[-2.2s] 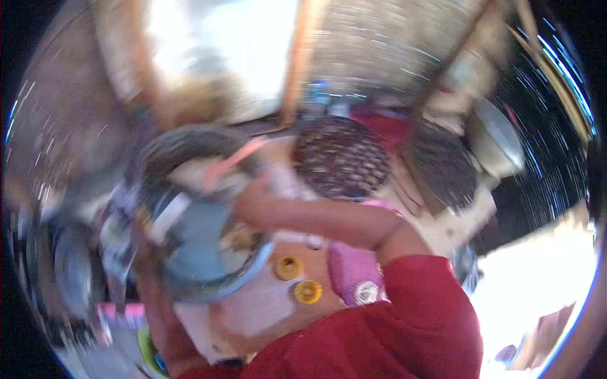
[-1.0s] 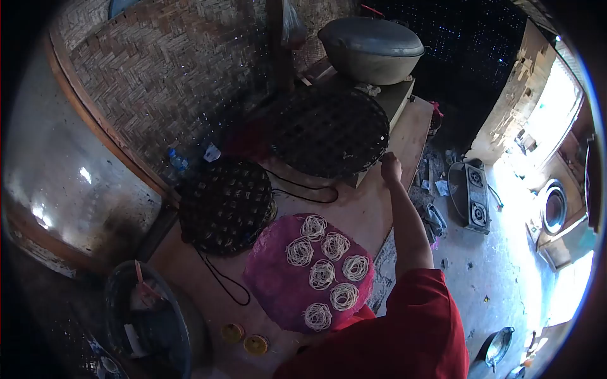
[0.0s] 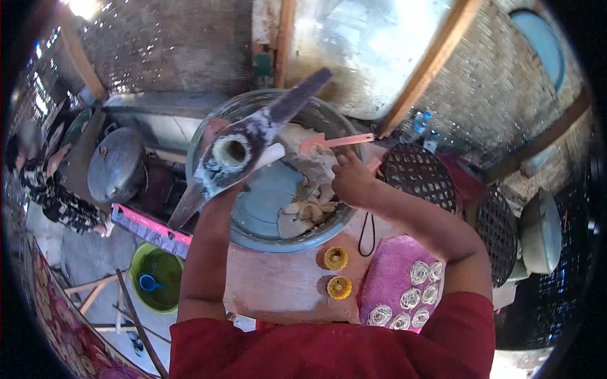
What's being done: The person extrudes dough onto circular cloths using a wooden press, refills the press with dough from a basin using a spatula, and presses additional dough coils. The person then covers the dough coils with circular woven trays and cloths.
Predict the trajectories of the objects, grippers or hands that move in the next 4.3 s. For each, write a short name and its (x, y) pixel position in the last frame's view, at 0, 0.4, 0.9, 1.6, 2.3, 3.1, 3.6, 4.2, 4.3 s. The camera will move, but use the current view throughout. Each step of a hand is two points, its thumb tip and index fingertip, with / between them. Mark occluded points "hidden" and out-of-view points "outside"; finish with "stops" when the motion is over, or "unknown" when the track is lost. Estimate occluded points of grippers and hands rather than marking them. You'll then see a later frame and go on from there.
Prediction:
wooden press with brass barrel: (232, 152) (247, 154) (242, 151) (312, 136) (243, 131) (243, 111) (245, 130) (240, 114) (274, 137)
wooden spatula: (334, 196) (319, 196) (316, 212) (461, 134) (446, 129) (401, 135) (419, 141) (430, 126) (434, 128)
left hand: (259, 142)/(243, 132) (261, 146)/(238, 138) (258, 143)/(236, 135) (337, 131)/(323, 111) (286, 123)/(275, 92) (295, 121)/(281, 74) (299, 123)/(287, 93) (292, 112)/(280, 66) (330, 144)/(319, 93)
right hand: (341, 192)/(344, 185) (343, 173)/(323, 174) (329, 207)/(309, 209) (494, 157)/(478, 136) (499, 180)/(488, 150) (453, 167)/(444, 143) (478, 180)/(464, 147) (486, 179)/(482, 148) (483, 181)/(474, 150)

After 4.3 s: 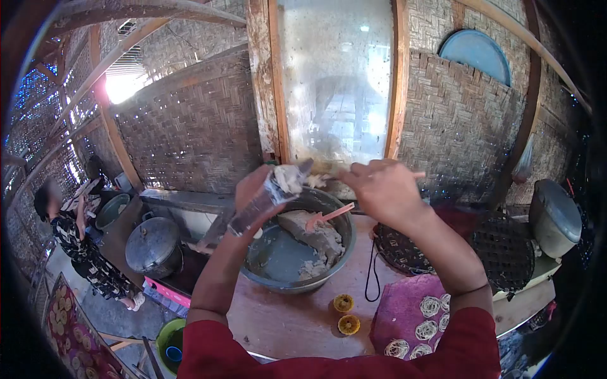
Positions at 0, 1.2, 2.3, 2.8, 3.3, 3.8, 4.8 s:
wooden press with brass barrel: (269, 194) (264, 199) (319, 225) (340, 304) (318, 342) (392, 345) (476, 319)
wooden plunger with white peg: (204, 244) (204, 244) (376, 304) (459, 294) (419, 302) (440, 304) (499, 295)
wooden spatula: (330, 173) (298, 204) (344, 236) stops
left hand: (293, 194)/(284, 174) (255, 187)/(251, 182) (338, 230)/(344, 228) (360, 297)/(356, 289) (333, 339)/(326, 335) (412, 341)/(403, 336) (470, 260)/(487, 235)
right hand: (361, 185)/(345, 173) (311, 223)/(305, 207) (400, 300)/(376, 317) (458, 306)/(454, 308) (423, 308)/(424, 300) (455, 307)/(442, 322) (500, 322)/(463, 354)

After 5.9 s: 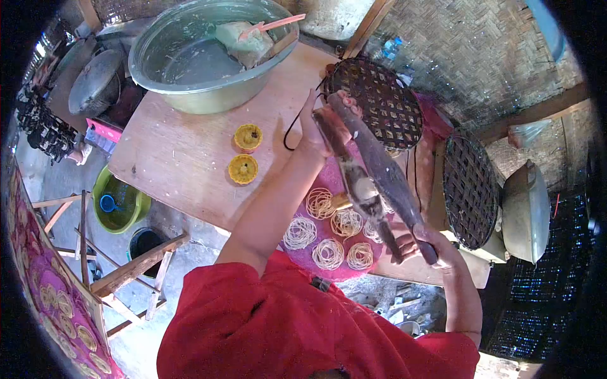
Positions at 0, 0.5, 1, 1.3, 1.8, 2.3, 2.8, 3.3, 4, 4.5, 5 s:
wooden press with brass barrel: (358, 191) (355, 194) (364, 164) (362, 156) (365, 160) (347, 144) (327, 153) (326, 157) (321, 166) (368, 139) (399, 166)
wooden plunger with white peg: (388, 177) (378, 182) (386, 152) (385, 147) (383, 150) (370, 136) (345, 142) (344, 147) (337, 155) (389, 129) (408, 157)
left hand: (310, 87)/(339, 94) (305, 97)/(333, 104) (329, 71)/(345, 79) (319, 62)/(342, 72) (320, 69)/(340, 77) (304, 48)/(330, 60) (280, 60)/(293, 69) (271, 56)/(288, 66) (265, 62)/(281, 76) (305, 44)/(324, 53) (357, 92)/(364, 102)
right hand: (417, 229)/(391, 230) (405, 227)/(383, 230) (411, 193)/(391, 201) (411, 194)/(394, 199) (413, 194)/(401, 206) (395, 179)/(373, 193) (379, 175)/(364, 196) (378, 185)/(368, 202) (374, 183)/(354, 196) (423, 158)/(409, 181) (431, 180)/(428, 201)

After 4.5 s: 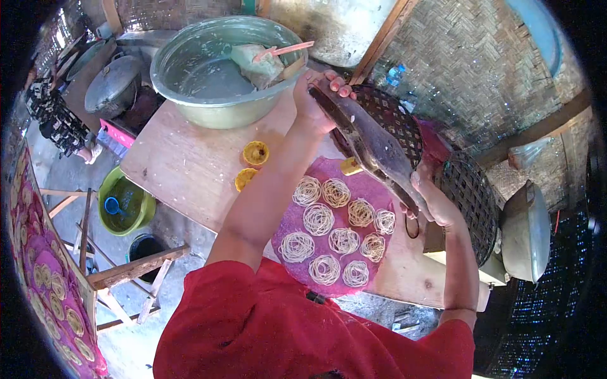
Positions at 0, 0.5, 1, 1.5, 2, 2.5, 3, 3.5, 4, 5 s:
wooden press with brass barrel: (363, 157) (392, 187) (401, 182) (391, 181) (379, 171) (382, 170) (379, 169) (374, 182) (212, 221) (176, 183)
wooden plunger with white peg: (382, 148) (401, 178) (407, 176) (395, 176) (386, 165) (387, 164) (383, 164) (377, 177) (218, 207) (181, 173)
left hand: (310, 70)/(326, 79) (357, 116)/(363, 125) (373, 112)/(375, 120) (359, 119)/(362, 128) (355, 92)/(358, 104) (345, 96)/(348, 107) (344, 102)/(344, 111) (333, 123)/(334, 132) (75, 72)/(103, 122) (137, 157)/(130, 158)
right hand: (415, 175)/(402, 198) (424, 198)/(423, 219) (433, 198)/(429, 220) (423, 199)/(423, 212) (414, 187)/(404, 205) (416, 183)/(414, 203) (411, 182)/(407, 197) (415, 189)/(412, 211) (414, 231)/(408, 232) (400, 221)/(401, 220)

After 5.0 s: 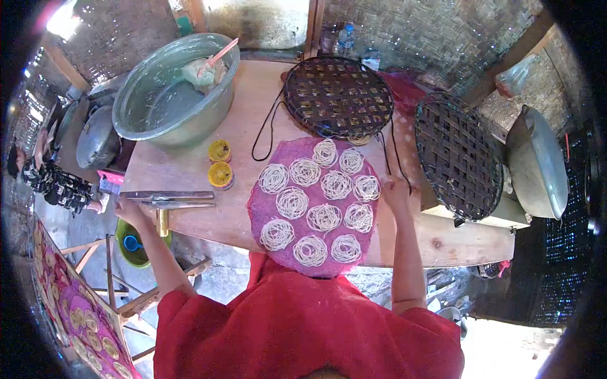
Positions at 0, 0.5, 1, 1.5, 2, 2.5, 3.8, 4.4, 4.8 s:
round pink cloth with dough coils: (314, 207) (314, 206) (316, 205) (316, 216) (349, 102) (342, 96) stops
small yellow cup: (219, 151) (219, 151) (219, 151) (219, 151) (219, 151) (219, 151) (244, 107) (310, 57) (391, 76)
small red cup: hidden hidden hidden hidden hidden hidden (246, 115) (308, 62) (308, 58)
left hand: (124, 194)/(120, 197) (241, 207)/(238, 198) (248, 205)/(247, 208) (246, 217)/(241, 222) (276, 94)/(273, 99) (288, 87)/(286, 91) (284, 192)/(286, 183) (288, 189)/(288, 182) (288, 185)/(289, 179)
right hand: (385, 183)/(387, 181) (381, 176)/(386, 176) (381, 177)/(379, 183) (390, 187)/(389, 187) (415, 56)/(416, 61) (386, 61)/(389, 64) (253, 104)/(251, 102) (316, 54)/(322, 55) (397, 76)/(402, 79)

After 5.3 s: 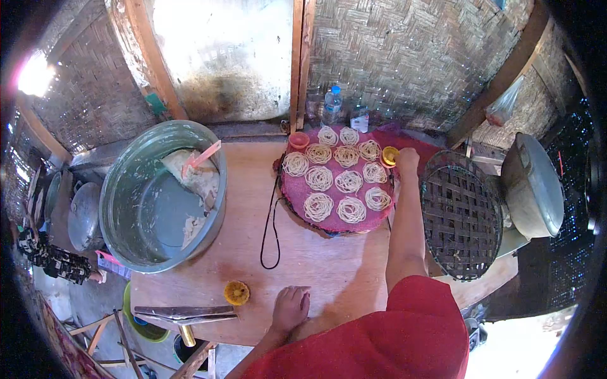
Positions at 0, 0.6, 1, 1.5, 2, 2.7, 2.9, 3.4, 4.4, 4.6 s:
dark round woven tray: (461, 216) (461, 216) (461, 216) (460, 216) (465, 212) (337, 153) (339, 165) (339, 168) (338, 174) (338, 173)
small yellow cup: (390, 155) (298, 191) (298, 192) (298, 192) (298, 192) (298, 192) (298, 192) hidden hidden hidden
right hand: (398, 154)/(403, 154) (309, 185)/(310, 179) (446, 219)/(453, 212) (466, 230)/(477, 225) (475, 221)/(492, 213) (337, 158)/(352, 142) (339, 168)/(354, 154) (342, 173)/(355, 159) (352, 165)/(360, 156) (348, 170)/(354, 164)

